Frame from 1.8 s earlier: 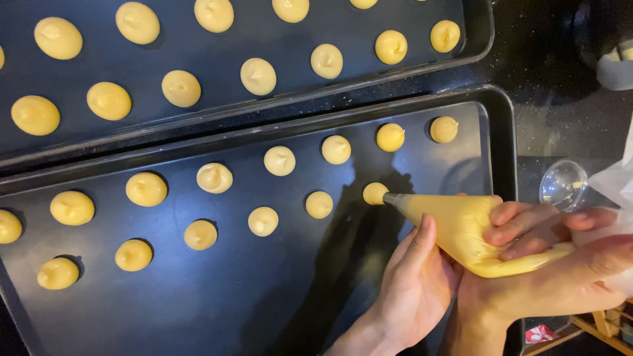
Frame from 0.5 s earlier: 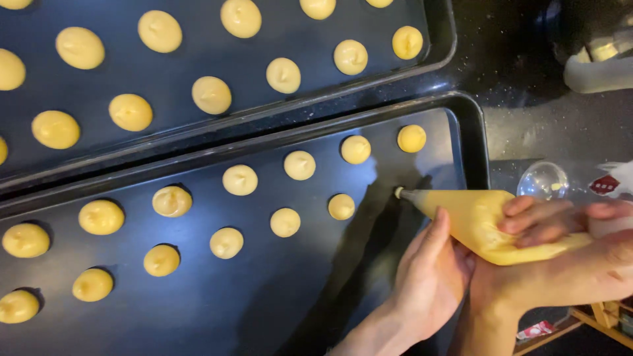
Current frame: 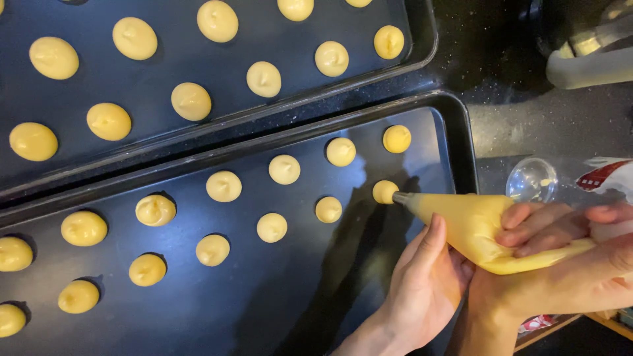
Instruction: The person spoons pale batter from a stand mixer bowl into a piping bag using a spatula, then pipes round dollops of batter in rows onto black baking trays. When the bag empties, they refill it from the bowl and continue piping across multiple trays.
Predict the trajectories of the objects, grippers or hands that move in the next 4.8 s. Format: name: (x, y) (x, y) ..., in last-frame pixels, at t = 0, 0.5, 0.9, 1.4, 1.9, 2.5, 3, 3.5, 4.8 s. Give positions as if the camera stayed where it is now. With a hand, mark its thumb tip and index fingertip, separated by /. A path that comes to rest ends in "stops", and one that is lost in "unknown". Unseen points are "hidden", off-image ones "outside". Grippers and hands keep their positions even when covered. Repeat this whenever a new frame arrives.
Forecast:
clear piping bag with metal nozzle and yellow batter: (488, 231) (499, 220) (555, 254) (383, 340) outside outside outside outside outside
left hand: (432, 219)/(473, 207) (446, 220)/(478, 205) (505, 262)/(518, 213) outside/(345, 304) outside outside outside outside/(110, 355) outside
right hand: (628, 257)/(572, 231) outside/(594, 213) outside/(625, 240) (515, 325)/(483, 320) outside outside outside outside outside

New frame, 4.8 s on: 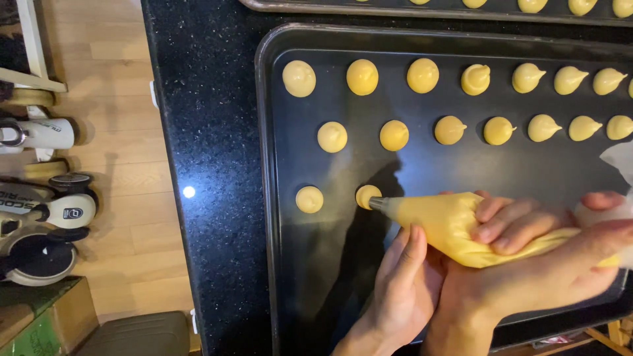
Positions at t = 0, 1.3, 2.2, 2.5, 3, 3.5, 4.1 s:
clear piping bag with metal nozzle and yellow batter: (467, 229) (494, 239) (492, 237) (557, 265) (501, 241) (505, 241) (542, 262)
left hand: (412, 227)/(452, 199) (449, 231)/(487, 208) (464, 247)/(478, 209) (517, 285)/(521, 217) (461, 227)/(496, 213) (468, 234)/(500, 213) (510, 271)/(509, 221)
right hand: (622, 247)/(571, 208) outside/(597, 227) outside/(589, 225) outside/(600, 230) outside/(608, 235) outside/(617, 236) outside/(613, 239)

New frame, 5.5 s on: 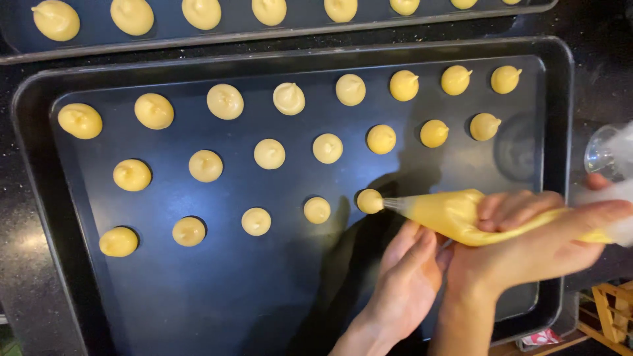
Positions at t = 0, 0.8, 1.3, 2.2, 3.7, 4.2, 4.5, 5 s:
clear piping bag with metal nozzle and yellow batter: (473, 218) hidden outside (562, 211) (574, 202) (576, 207) (594, 208) (556, 185)

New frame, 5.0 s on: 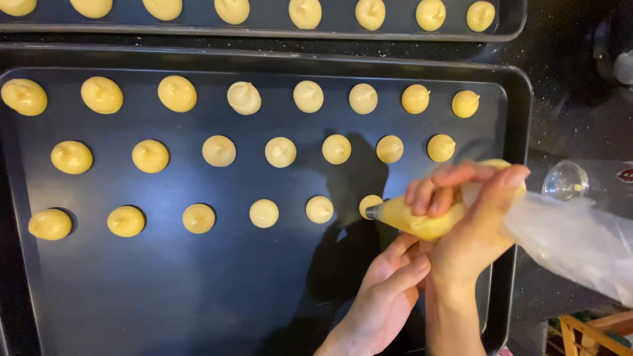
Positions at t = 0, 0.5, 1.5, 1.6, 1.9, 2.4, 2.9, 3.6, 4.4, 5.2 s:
clear piping bag with metal nozzle and yellow batter: (450, 216) (452, 213) (489, 231) (524, 248) (509, 237) (512, 238) (519, 236) (576, 258) (555, 240) (588, 261)
left hand: (422, 263)/(433, 227) (423, 264)/(438, 227) (439, 263)/(453, 228) (457, 256)/(479, 229) (445, 230)/(478, 223) (449, 230)/(482, 226) (456, 231)/(481, 220) (520, 256)/(535, 235) (513, 246)/(528, 234) (522, 262)/(532, 239)
right hand: (524, 177)/(444, 190) (513, 185)/(446, 192) (597, 222)/(501, 212) outside/(544, 233) (621, 250)/(529, 222) outside/(543, 225) outside/(557, 214) outside/(621, 255) outside/(591, 228) outside/(632, 255)

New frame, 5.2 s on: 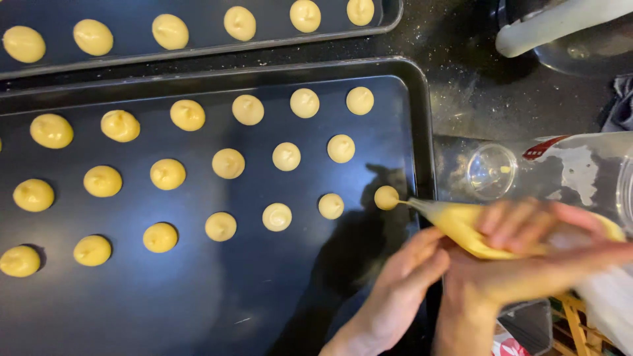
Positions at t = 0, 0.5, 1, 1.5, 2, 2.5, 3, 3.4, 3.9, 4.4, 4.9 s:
clear piping bag with metal nozzle and yellow batter: (504, 242) (334, 322) outside outside outside outside (49, 330) (40, 334) (18, 332) (17, 337) (20, 327)
left hand: (439, 254)/(458, 226) (270, 349)/(312, 289) outside/(108, 345) outside outside outside/(60, 340) outside/(108, 306) outside/(104, 305) outside/(100, 302) outside/(94, 308) outside/(109, 307)
right hand: outside/(544, 231) outside/(389, 347) outside outside outside outside/(6, 354) outside/(73, 287) outside/(77, 291) outside/(36, 271) outside/(43, 277) outside/(17, 252)

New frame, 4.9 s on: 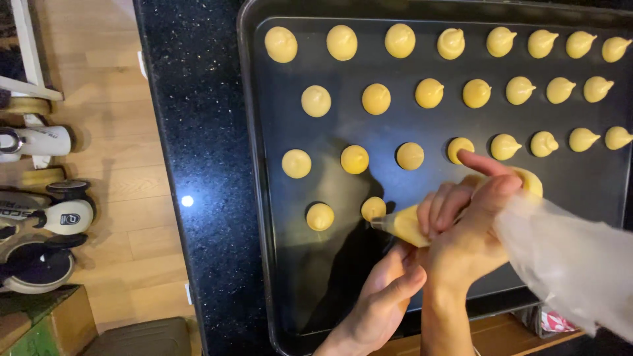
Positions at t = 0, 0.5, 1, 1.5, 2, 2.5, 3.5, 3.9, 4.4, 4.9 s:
clear piping bag with metal nozzle and yellow batter: (470, 218) (470, 211) (504, 226) (511, 229) (507, 225) (502, 205) hidden outside outside (562, 166)
left hand: (417, 273)/(433, 229) (424, 273)/(439, 232) (456, 274)/(465, 229) (455, 273)/(463, 235) (451, 275)/(458, 230) (438, 271)/(444, 230) unknown
right hand: (518, 184)/(469, 161) (527, 186)/(481, 164) (582, 231)/(550, 195) (575, 229)/(537, 200) (515, 206)/(483, 219) (515, 181)/(517, 160) unknown

